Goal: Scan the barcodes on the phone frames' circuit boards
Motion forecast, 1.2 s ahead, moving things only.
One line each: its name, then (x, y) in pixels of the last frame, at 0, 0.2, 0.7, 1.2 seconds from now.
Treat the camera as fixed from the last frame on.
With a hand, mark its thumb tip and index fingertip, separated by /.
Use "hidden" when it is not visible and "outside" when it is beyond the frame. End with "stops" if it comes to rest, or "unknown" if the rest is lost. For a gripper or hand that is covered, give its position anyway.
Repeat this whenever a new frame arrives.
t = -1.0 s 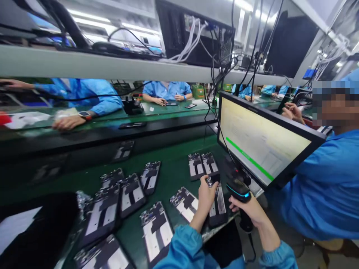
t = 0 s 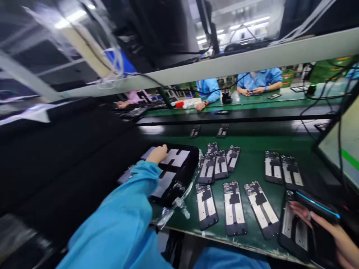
black barcode scanner: (319, 213) (314, 218) (307, 212) (327, 204)
phone frame with circuit board: (295, 224) (295, 224) (295, 224) (304, 229)
flat silver phone battery: hidden (178, 141) (265, 179) (296, 229)
left hand: (168, 151)/(167, 150) (188, 139)/(190, 138) (264, 171)/(263, 166) (298, 220)/(301, 213)
right hand: (310, 217)/(298, 210) (307, 221)/(298, 209) (301, 228)/(293, 204) (319, 204)/(307, 198)

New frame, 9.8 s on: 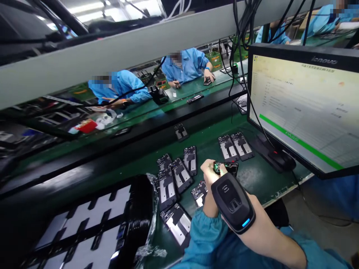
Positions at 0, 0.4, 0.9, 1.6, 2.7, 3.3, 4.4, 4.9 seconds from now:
black barcode scanner: (233, 202) (237, 199) (238, 192) (278, 173) (264, 171) (269, 160) hidden hidden
phone frame with circuit board: (227, 170) (231, 165) (229, 162) (261, 187) (261, 186) (261, 186) hidden (224, 113)
phone frame with circuit board: (181, 132) (181, 132) (181, 132) (181, 132) (181, 132) (181, 132) (181, 132) (200, 118)
flat silver phone battery: hidden hidden hidden hidden (170, 174) (251, 176) hidden (220, 112)
left hand: (219, 165)/(212, 162) (221, 162)/(218, 159) (224, 158)/(213, 152) (262, 178)/(252, 158) (188, 166)/(186, 160) (246, 171)/(244, 163) unknown
right hand: (219, 221)/(220, 195) (229, 213)/(230, 196) (222, 207)/(227, 193) (271, 176)/(266, 169) (262, 182)/(255, 172) (266, 168)/(259, 163) unknown

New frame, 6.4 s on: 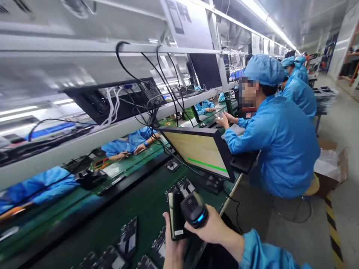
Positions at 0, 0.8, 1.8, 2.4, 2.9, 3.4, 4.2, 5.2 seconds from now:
black barcode scanner: (194, 209) (170, 233) (161, 244) (181, 235) (177, 235) (150, 244) (157, 238) (162, 234)
phone frame with circuit board: (177, 215) (156, 222) (140, 247) (155, 231) (153, 229) (144, 229) stops
left hand: (171, 210)/(180, 203) (158, 227)/(161, 224) (143, 230)/(156, 220) (154, 216)/(157, 215) (154, 216)/(156, 217) (138, 232)/(144, 236) (137, 232)/(138, 244) (140, 231)/(141, 234)
right hand: (182, 231)/(190, 217) (168, 256)/(167, 226) outside/(156, 241) (179, 257)/(177, 248) (176, 253)/(173, 247) (147, 264)/(144, 254) (146, 265)/(154, 250) (147, 262)/(163, 252)

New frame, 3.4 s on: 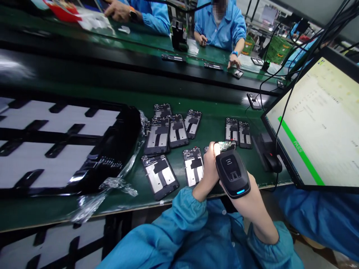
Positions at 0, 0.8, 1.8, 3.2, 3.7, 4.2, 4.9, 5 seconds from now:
black barcode scanner: (232, 173) (242, 178) (253, 184) (260, 163) stops
phone frame with circuit board: (225, 149) (226, 151) (224, 150) (237, 163) (245, 169) stops
left hand: (218, 144)/(220, 152) (220, 146)/(217, 155) (222, 147)/(219, 148) (247, 165)/(237, 141) (111, 123)/(116, 118) unknown
right hand: (225, 185)/(225, 174) (229, 190)/(234, 182) (238, 196)/(245, 198) (255, 168)/(252, 160) unknown

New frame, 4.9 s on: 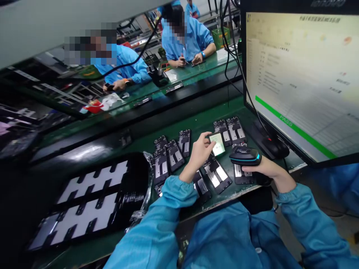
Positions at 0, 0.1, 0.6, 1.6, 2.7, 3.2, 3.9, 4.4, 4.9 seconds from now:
black barcode scanner: (245, 157) (247, 155) (254, 141) (264, 158) (218, 169) (209, 171) (221, 150) (228, 153) (229, 157)
phone frame with circuit board: (222, 132) (222, 132) (222, 132) (223, 130) (194, 147) (197, 150) (199, 146) (207, 148) (204, 152)
flat silver phone battery: (217, 144) (218, 145) (247, 165) (211, 102) stops
left hand: (216, 142)/(212, 134) (216, 143)/(212, 134) (242, 166)/(239, 156) (228, 132)/(215, 124) (185, 141)/(199, 134) (188, 141)/(206, 138) (200, 145)/(205, 140) (203, 144)/(204, 135) (204, 146)/(205, 142)
right hand: (242, 169)/(236, 155) (244, 168)/(238, 154) (250, 146)/(245, 143) (254, 167)/(254, 160) (209, 183)/(220, 190) (199, 185)/(211, 193) (205, 167)/(216, 162) (212, 170)/(220, 165) (214, 174)/(221, 166)

